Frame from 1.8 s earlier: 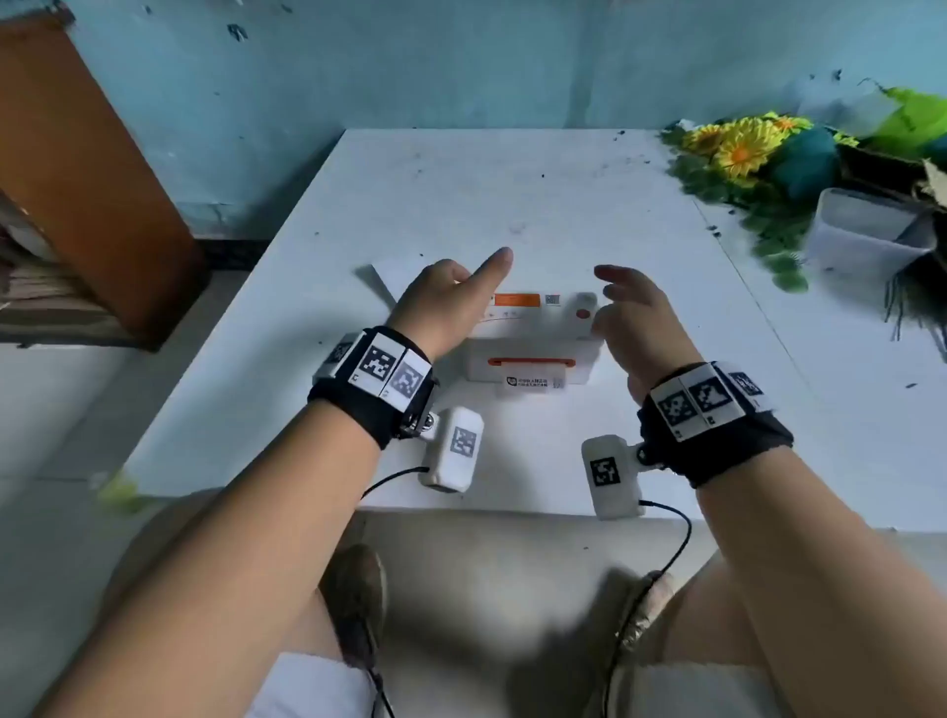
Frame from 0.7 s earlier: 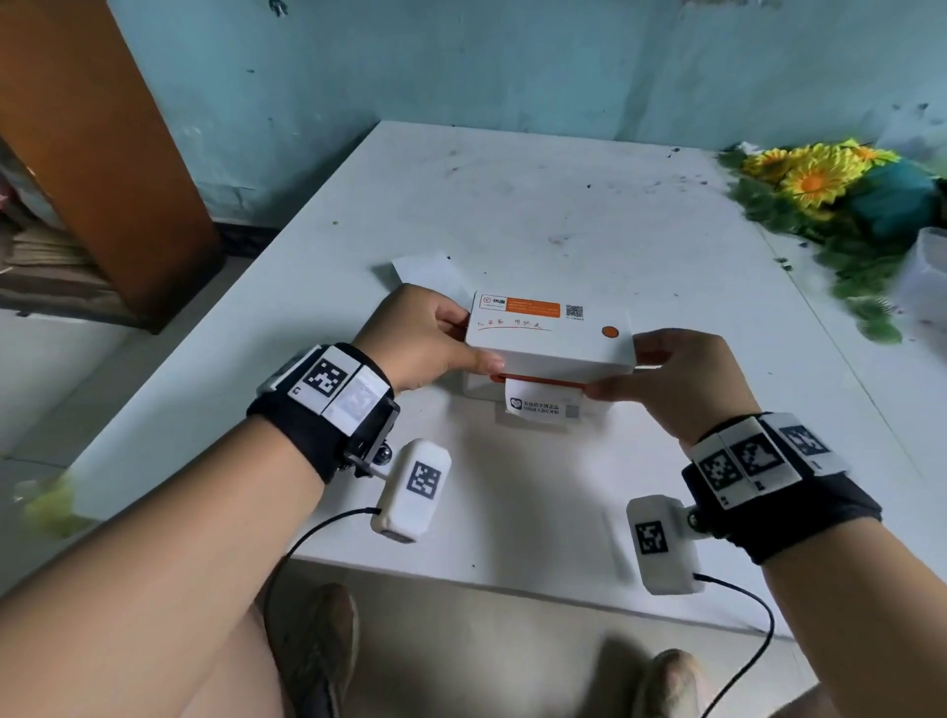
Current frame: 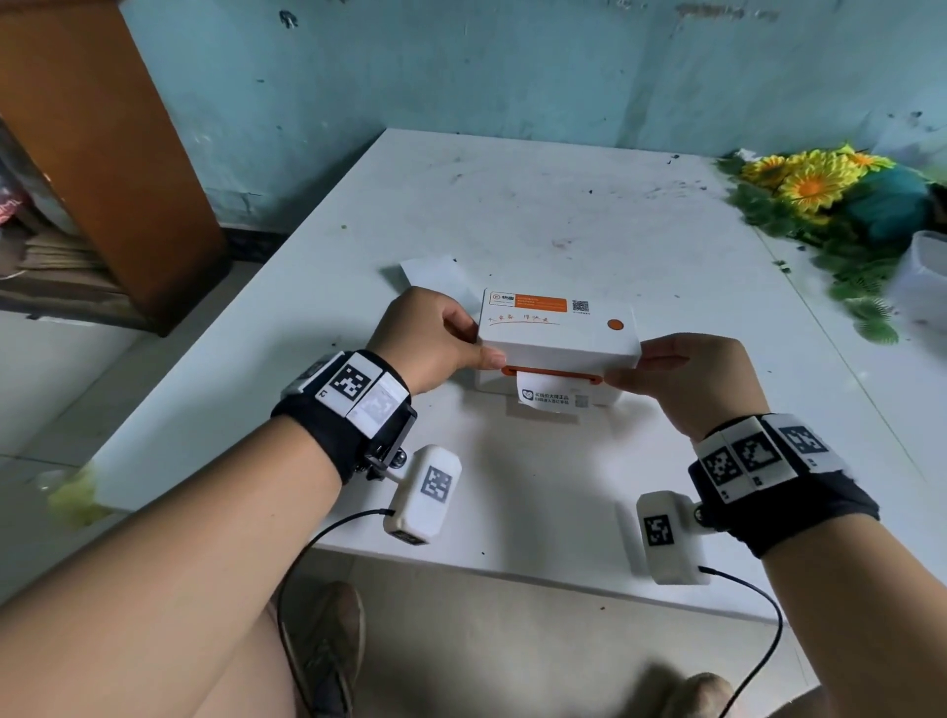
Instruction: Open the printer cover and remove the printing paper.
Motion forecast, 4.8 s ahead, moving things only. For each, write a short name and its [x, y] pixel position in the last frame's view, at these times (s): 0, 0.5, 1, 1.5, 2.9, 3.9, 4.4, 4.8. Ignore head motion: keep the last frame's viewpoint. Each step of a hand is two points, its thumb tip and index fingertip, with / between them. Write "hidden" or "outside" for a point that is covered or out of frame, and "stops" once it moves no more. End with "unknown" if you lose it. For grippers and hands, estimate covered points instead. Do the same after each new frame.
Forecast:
left hand: [504, 365]/[478, 345] [501, 366]/[478, 347] [500, 364]/[487, 348] [501, 361]/[486, 349] [504, 359]/[487, 341] [497, 356]/[476, 336] [500, 339]/[475, 331] [505, 320]/[474, 316]
right hand: [605, 377]/[629, 364] [613, 375]/[624, 369] [612, 371]/[629, 362] [613, 367]/[631, 360] [611, 367]/[631, 367] [605, 372]/[635, 368] [614, 344]/[636, 351] [619, 324]/[637, 341]

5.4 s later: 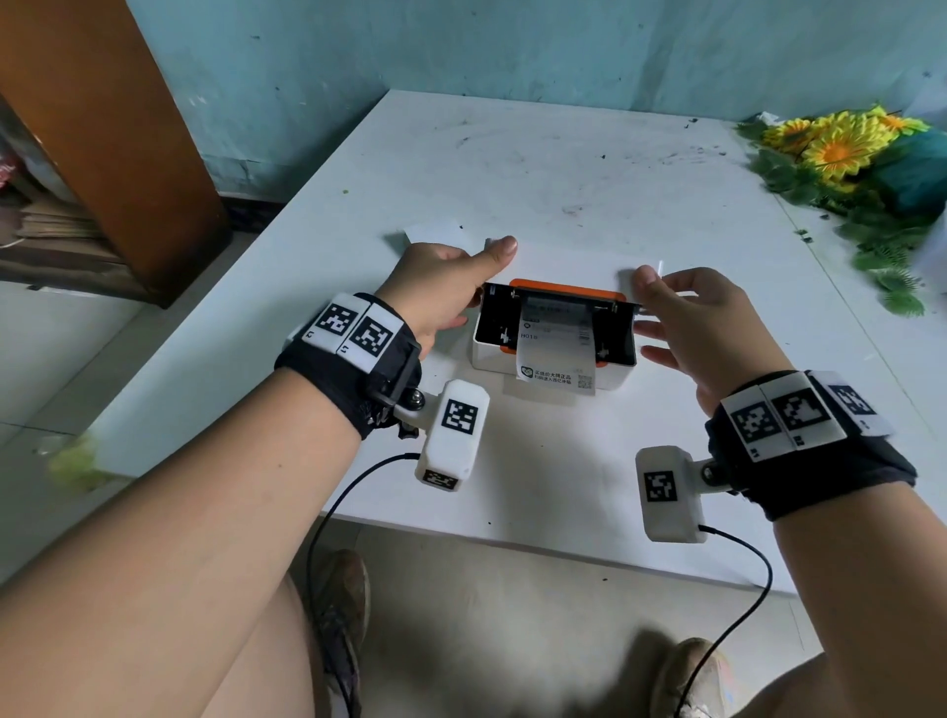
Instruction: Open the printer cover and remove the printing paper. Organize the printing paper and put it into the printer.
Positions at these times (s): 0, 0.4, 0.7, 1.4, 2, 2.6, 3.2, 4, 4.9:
white and orange label printer: [559, 318] [564, 304] [564, 297] [562, 298] [565, 303] [563, 295] [562, 296] [559, 317] [566, 317]
printed shipping label: [556, 349] [556, 349] [556, 349] [556, 349] [564, 351] [567, 340] [563, 348] [630, 263] [662, 282]
left hand: [523, 236]/[482, 267] [509, 220]/[485, 257] [529, 256]/[478, 252] [525, 242]/[489, 271] [514, 249]/[489, 275] [519, 232]/[504, 280] [527, 232]/[475, 266] [543, 311]/[492, 252] [624, 313]/[607, 270]
right hand: [639, 262]/[646, 289] [620, 265]/[633, 262] [639, 278]/[611, 271] [567, 304]/[589, 277] [594, 328]/[628, 344] [591, 351]/[591, 344] [582, 344]/[568, 350] [664, 260]/[664, 256] [664, 305]/[654, 291]

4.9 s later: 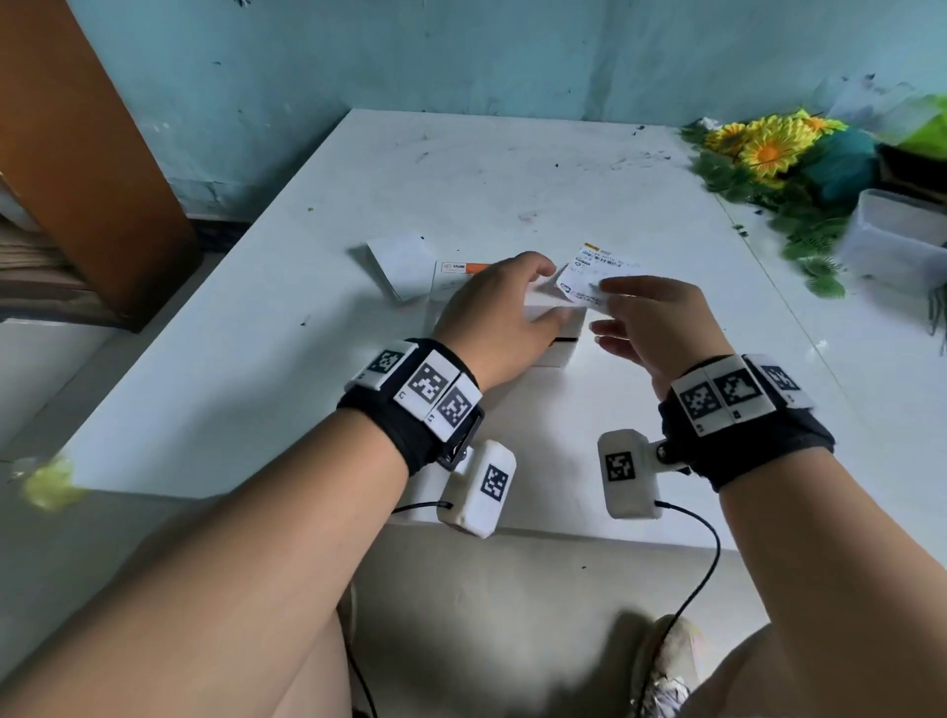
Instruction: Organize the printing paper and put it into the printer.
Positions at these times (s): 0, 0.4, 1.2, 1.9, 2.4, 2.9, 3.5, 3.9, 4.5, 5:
white and orange label printer: [511, 314] [515, 316] [521, 289] stops
printed shipping label: [595, 278] [625, 331] [615, 330] stops
stack of blank folded printing paper: [402, 264] [402, 264] [402, 264] [387, 277] [390, 304] [413, 338] [422, 308] [416, 311] [414, 299] [417, 298]
left hand: [566, 308]/[550, 270] [568, 304]/[557, 291] [381, 244]/[386, 267] [386, 247]/[389, 259] [390, 279]/[381, 284] [429, 288]/[421, 298] [420, 332]/[410, 324] [405, 313]/[385, 308] [416, 316]/[398, 286] [413, 315]/[405, 272]
right hand: [605, 299]/[597, 287] [646, 346]/[632, 314] [397, 296]/[396, 318] [400, 263]/[412, 273] [411, 298]/[420, 300] [426, 331]/[428, 328] [440, 329]/[444, 327] [439, 316]/[442, 321] [438, 317]/[439, 318] [437, 321]/[434, 323]

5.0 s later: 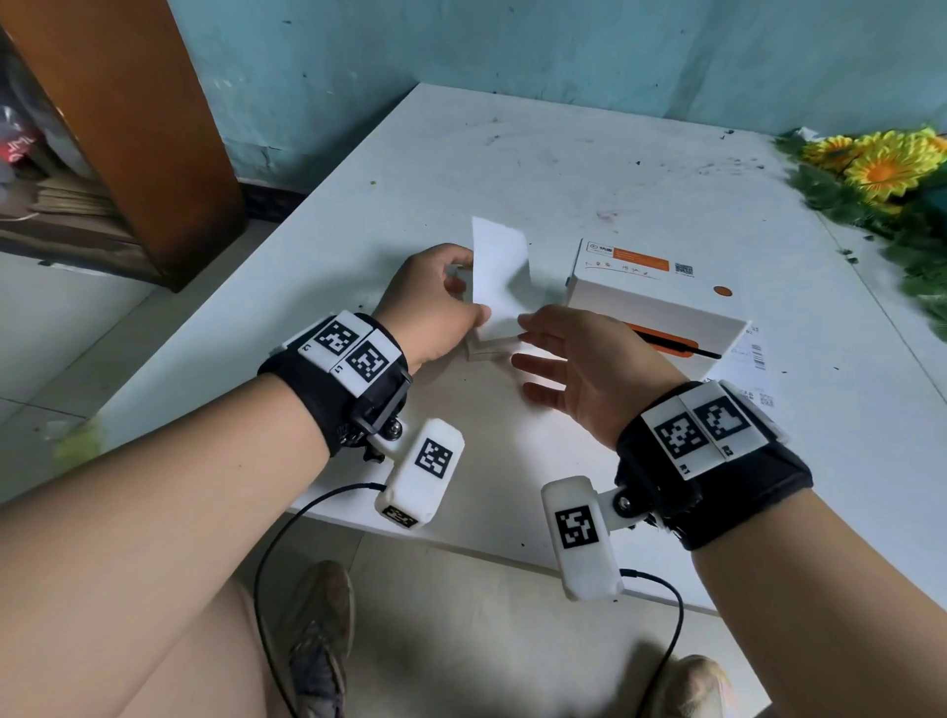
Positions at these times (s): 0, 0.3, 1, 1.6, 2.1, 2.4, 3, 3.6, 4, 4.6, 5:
white and orange label printer: [657, 303] [657, 303] [657, 303] [657, 303] [646, 321] [636, 342] [627, 369] [613, 371] [587, 374] [563, 337] [573, 361]
stack of blank folded printing paper: [500, 293] [505, 283] [503, 266] [508, 293] [509, 307] [506, 299] [503, 300] [501, 299] [521, 258] [508, 234] [533, 246]
left hand: [486, 311]/[481, 262] [488, 280]/[480, 276] [477, 260]/[474, 261] [475, 270]/[462, 256] [503, 291]/[489, 288] [501, 312]/[478, 281] [480, 326]/[472, 281] [490, 333]/[476, 281] [488, 331]/[503, 305] [471, 321]/[491, 298] [483, 333]/[495, 300]
right hand: [519, 322]/[513, 323] [514, 318]/[506, 319] [520, 312]/[518, 296] [623, 263]/[664, 224] [643, 360]/[695, 282] [635, 379]/[683, 305] [644, 369]/[668, 314] [642, 335]/[653, 325] [619, 329]/[608, 306] [587, 298]/[621, 290] [601, 326]/[608, 301]

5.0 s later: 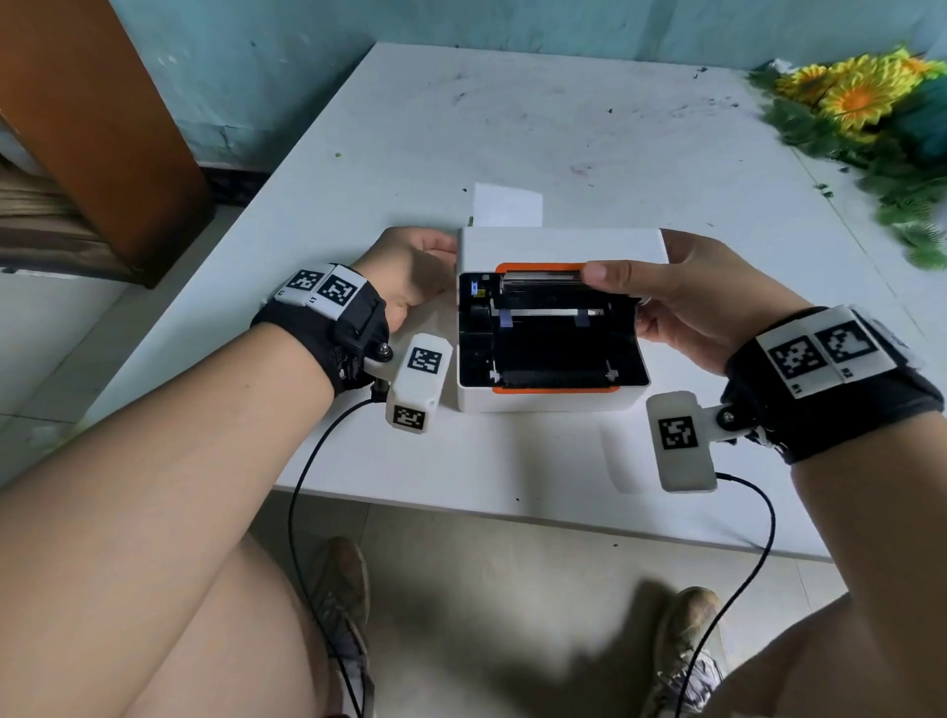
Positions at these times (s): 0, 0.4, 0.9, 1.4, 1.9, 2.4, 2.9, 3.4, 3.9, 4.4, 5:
white and orange label printer: [555, 320] [557, 342] [557, 345] [553, 329] [548, 328] [577, 316] [577, 308] [578, 319] [580, 327] [579, 316] [585, 314]
stack of blank folded printing paper: [506, 207] [506, 241] [515, 231] [512, 238] stops
left hand: [465, 300]/[473, 266] [473, 285]/[480, 273] [478, 282]/[482, 277] [478, 270]/[473, 256] [468, 373]/[482, 315] [517, 353]/[477, 317] [524, 327]/[495, 294] [518, 334]/[492, 304] [523, 325]/[494, 316] [544, 226]/[527, 242] [459, 183]/[490, 233]
right hand: [577, 281]/[583, 256] [646, 149]/[594, 209] [565, 369]/[546, 254] [599, 371]/[621, 272] [619, 357]/[648, 330] [647, 352]/[730, 376] [652, 340]/[682, 327] [655, 347]/[683, 334] [659, 352]/[689, 343] [649, 257]/[658, 289] [629, 263]/[619, 250]

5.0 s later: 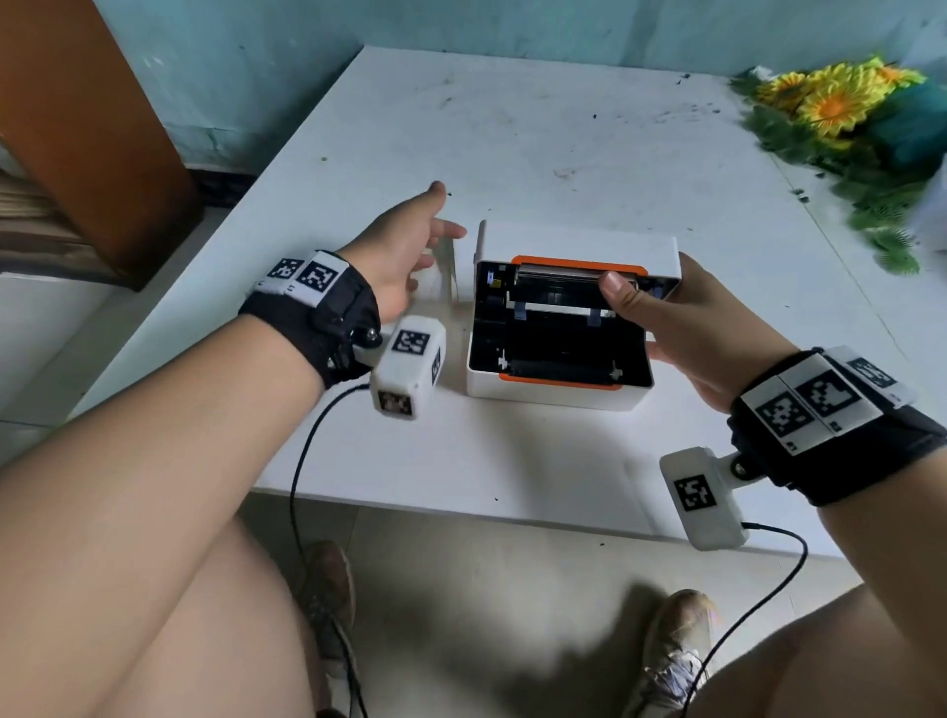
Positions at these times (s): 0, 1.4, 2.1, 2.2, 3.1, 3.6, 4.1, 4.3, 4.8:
stack of blank folded printing paper: [463, 266] hidden [510, 211] [503, 211] [503, 212] [515, 228] [512, 219] [516, 218] hidden
left hand: [441, 189]/[472, 237] [466, 285]/[468, 271] [456, 281]/[460, 276] [466, 264]/[453, 273] [481, 198]/[483, 214] [501, 267]/[509, 249] [484, 273]/[489, 262] [481, 269]/[487, 255] [495, 264]/[518, 273]
right hand: [602, 268]/[596, 255] [592, 329]/[597, 276] [585, 303]/[592, 279] [584, 304]/[592, 279] [587, 321]/[595, 272] [593, 327]/[595, 265] [590, 299]/[577, 260] [587, 299]/[577, 263] [591, 299]/[574, 272]

